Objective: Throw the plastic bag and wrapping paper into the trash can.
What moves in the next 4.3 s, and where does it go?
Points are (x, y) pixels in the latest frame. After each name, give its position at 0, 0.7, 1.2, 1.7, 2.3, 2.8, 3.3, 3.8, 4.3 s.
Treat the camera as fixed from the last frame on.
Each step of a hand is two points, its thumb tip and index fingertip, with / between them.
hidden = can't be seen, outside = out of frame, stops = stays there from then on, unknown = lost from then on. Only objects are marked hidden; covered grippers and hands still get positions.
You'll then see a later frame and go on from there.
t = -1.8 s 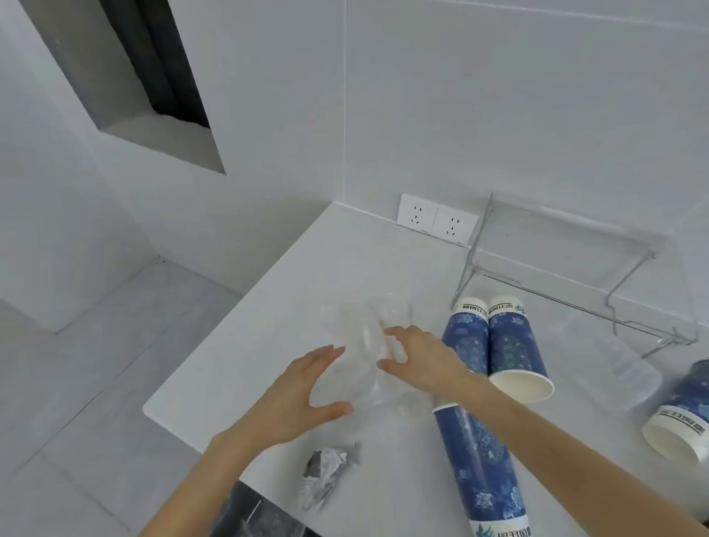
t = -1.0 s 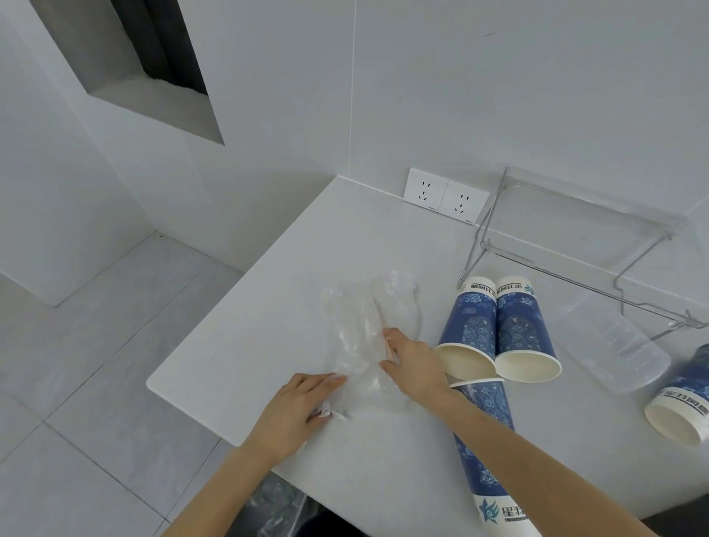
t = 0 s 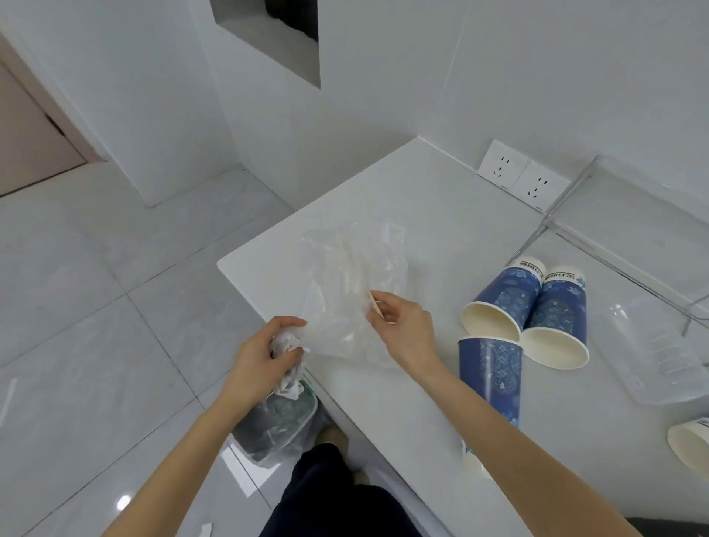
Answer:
clear plastic bag: (350, 292) (229, 368) (188, 387) (231, 411) (260, 417) (274, 409) stops
crumpled wrapping paper: (288, 363) (138, 453) (107, 463) (180, 449) (231, 431) (253, 420) (261, 420) hidden hidden
left hand: (301, 347)/(309, 328) (144, 428)/(147, 413) (120, 447)/(123, 428) (185, 432)/(187, 424) (226, 419)/(225, 416) (253, 410)/(247, 409) (259, 412)/(254, 409) (260, 417)/(245, 395) (241, 411)/(231, 389)
right hand: (368, 306)/(363, 292) (269, 345)/(251, 345) (212, 380)/(203, 378) (249, 395)/(247, 403) (275, 399)/(271, 408) (280, 398)/(280, 402) (281, 404)/(284, 400) (273, 404)/(283, 389) (254, 406)/(264, 383)

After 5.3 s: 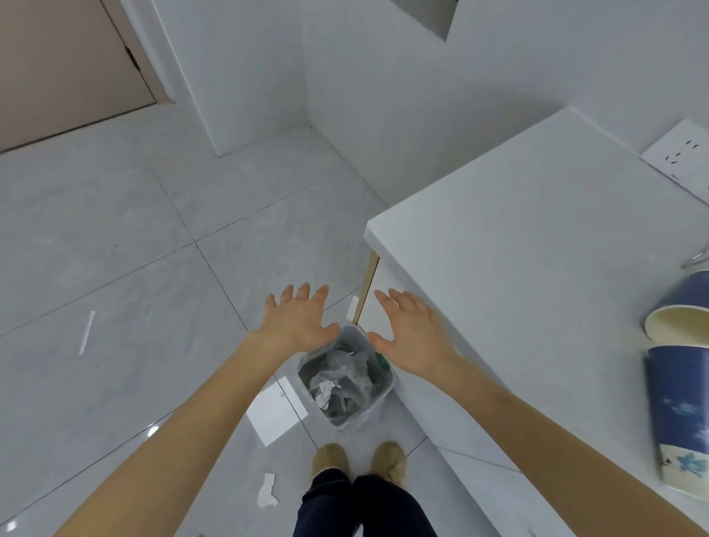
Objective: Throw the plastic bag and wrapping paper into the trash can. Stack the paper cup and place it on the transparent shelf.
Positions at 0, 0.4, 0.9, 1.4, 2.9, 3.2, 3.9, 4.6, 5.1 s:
blue paper cup: (682, 415) (682, 415) (682, 415) (682, 415) (702, 338) outside outside (695, 317) (699, 322)
blue paper cup: (684, 313) (684, 313) (684, 313) (684, 313) outside outside outside outside outside
left hand: (341, 318)/(328, 275) (384, 281)/(375, 225) (559, 291)/(557, 224) outside/(695, 289) outside (695, 279)/outside outside outside/(698, 224) outside
right hand: (367, 325)/(378, 280) (417, 292)/(437, 241) (598, 310)/(625, 258) outside outside outside outside outside outside

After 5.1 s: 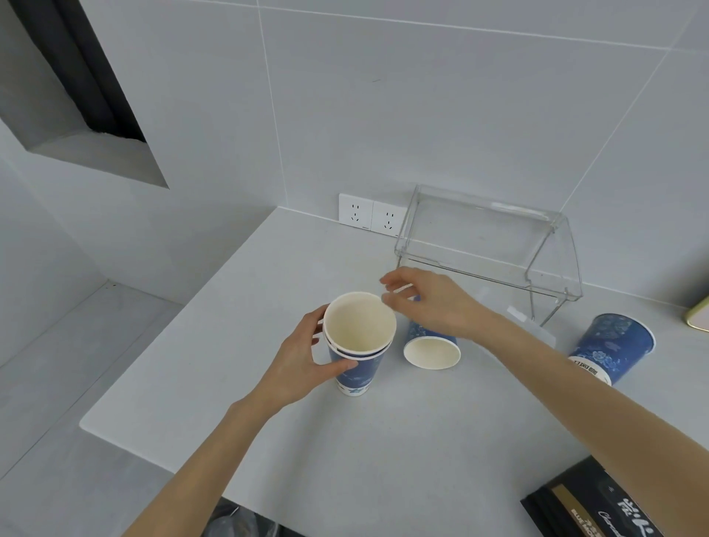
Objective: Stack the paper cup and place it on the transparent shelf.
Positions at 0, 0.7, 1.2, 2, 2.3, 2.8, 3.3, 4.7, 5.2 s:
blue paper cup: (357, 368) (356, 368) (375, 335) (448, 203) (448, 187) (442, 168) stops
blue paper cup: (359, 331) (358, 332) (380, 294) (461, 158) (458, 145) (452, 129) stops
left hand: (355, 360)/(335, 304) (356, 360)/(340, 305) (374, 318)/(365, 263) (448, 178)/(442, 120) (448, 160)/(442, 111) (444, 143)/(440, 111) (441, 141)/(436, 110) (440, 274)/(446, 242) (449, 342)/(457, 303)
right hand: (381, 292)/(376, 278) (361, 330)/(369, 288) (385, 320)/(402, 260) (463, 186)/(480, 128) (461, 168)/(480, 112) (453, 147)/(465, 112) (452, 146)/(466, 112) (537, 276)/(530, 245) (591, 340)/(590, 310)

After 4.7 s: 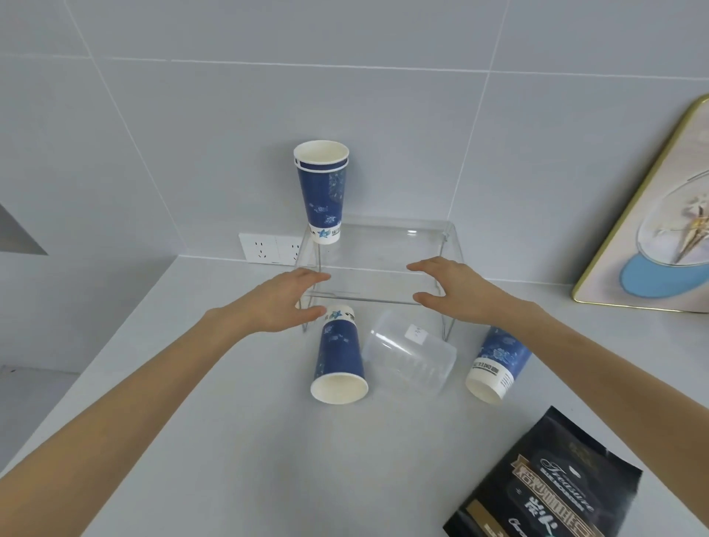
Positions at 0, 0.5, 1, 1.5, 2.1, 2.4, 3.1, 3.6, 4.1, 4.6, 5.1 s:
blue paper cup: (339, 357) (339, 357) (341, 351) (340, 367) (334, 375) (325, 367) (324, 395) stops
blue paper cup: (500, 361) (500, 361) (507, 351) (499, 350) (502, 306) (469, 284) (318, 313) (323, 331) (316, 362) stops
left hand: (327, 309)/(331, 274) (355, 374)/(359, 330) (346, 373)/(355, 343) (333, 385)/(351, 353) (326, 355)/(336, 341) (309, 344)/(315, 354) (292, 344)/(306, 346) (285, 346)/(303, 352) (278, 337)/(303, 332) (303, 369)/(304, 323) (295, 383)/(301, 347)
right hand: (415, 294)/(408, 263) (482, 343)/(479, 312) (480, 355)/(516, 327) (473, 359)/(515, 345) (477, 341)/(517, 301) (438, 325)/(478, 270) (314, 374)/(337, 304) (323, 386)/(335, 325) (321, 392)/(343, 312) (321, 392)/(329, 329) (340, 385)/(337, 368)

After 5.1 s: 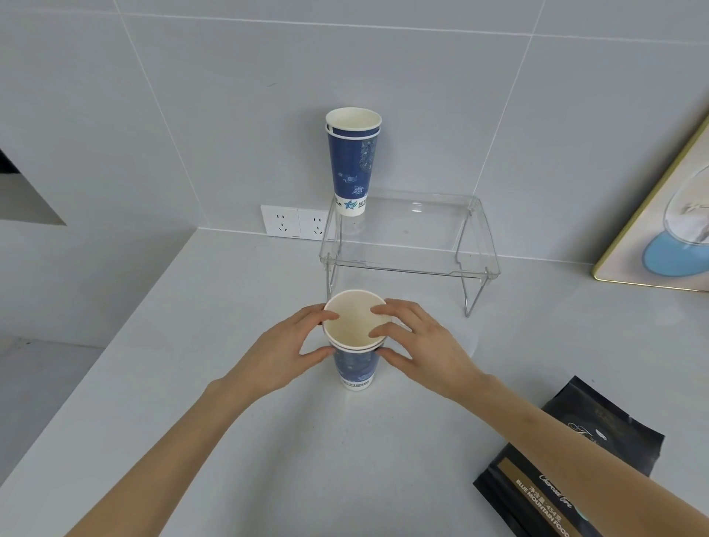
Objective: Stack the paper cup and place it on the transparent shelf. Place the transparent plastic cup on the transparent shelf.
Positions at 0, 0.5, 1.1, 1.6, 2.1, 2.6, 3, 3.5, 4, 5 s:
blue paper cup: (356, 363) (350, 313) (372, 214) (396, 187) (398, 180) (400, 176) stops
blue paper cup: (356, 324) (351, 267) (376, 162) (402, 143) (402, 138) stops
transparent plastic cup: (456, 337) (456, 337) (456, 337) (456, 337) (456, 337) (456, 337) (456, 337) (456, 337) (456, 337) (374, 339)
left hand: (334, 347)/(338, 313) (335, 290)/(328, 262) (360, 181)/(355, 154) (384, 162)/(390, 137) (384, 156)/(389, 130) (390, 154)/(393, 126) (384, 165)/(387, 133) (389, 261)/(392, 234) (395, 326)/(392, 296) (353, 326)/(360, 320)
right hand: (378, 349)/(375, 334) (379, 287)/(374, 275) (402, 178)/(398, 167) (420, 157)/(418, 150) (418, 151)/(416, 142) (420, 147)/(417, 138) (427, 157)/(429, 116) (450, 246)/(446, 212) (447, 330)/(443, 295) (392, 348)/(398, 290)

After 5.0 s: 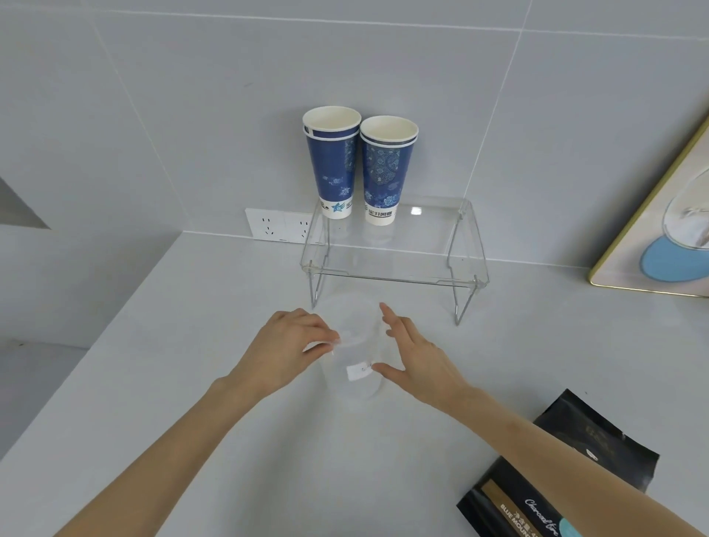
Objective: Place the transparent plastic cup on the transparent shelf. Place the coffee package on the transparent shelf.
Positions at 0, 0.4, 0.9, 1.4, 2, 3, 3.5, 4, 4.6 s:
transparent plastic cup: (354, 352) (342, 353) (330, 337) (327, 233) (335, 198) (337, 206) stops
left hand: (332, 340)/(340, 333) (326, 371)/(329, 330) (322, 351)/(301, 289) (319, 243)/(288, 178) (331, 202)/(303, 155) (333, 222)/(305, 168) (384, 310)/(358, 249) (479, 396)/(448, 335) (557, 457)/(514, 409)
right hand: (373, 362)/(381, 301) (364, 359)/(360, 343) (355, 344)/(355, 333) (356, 238)/(355, 224) (354, 199)/(353, 188) (365, 225)/(382, 165) (431, 311)/(436, 253) (499, 386)/(497, 330) (544, 414)/(544, 371)

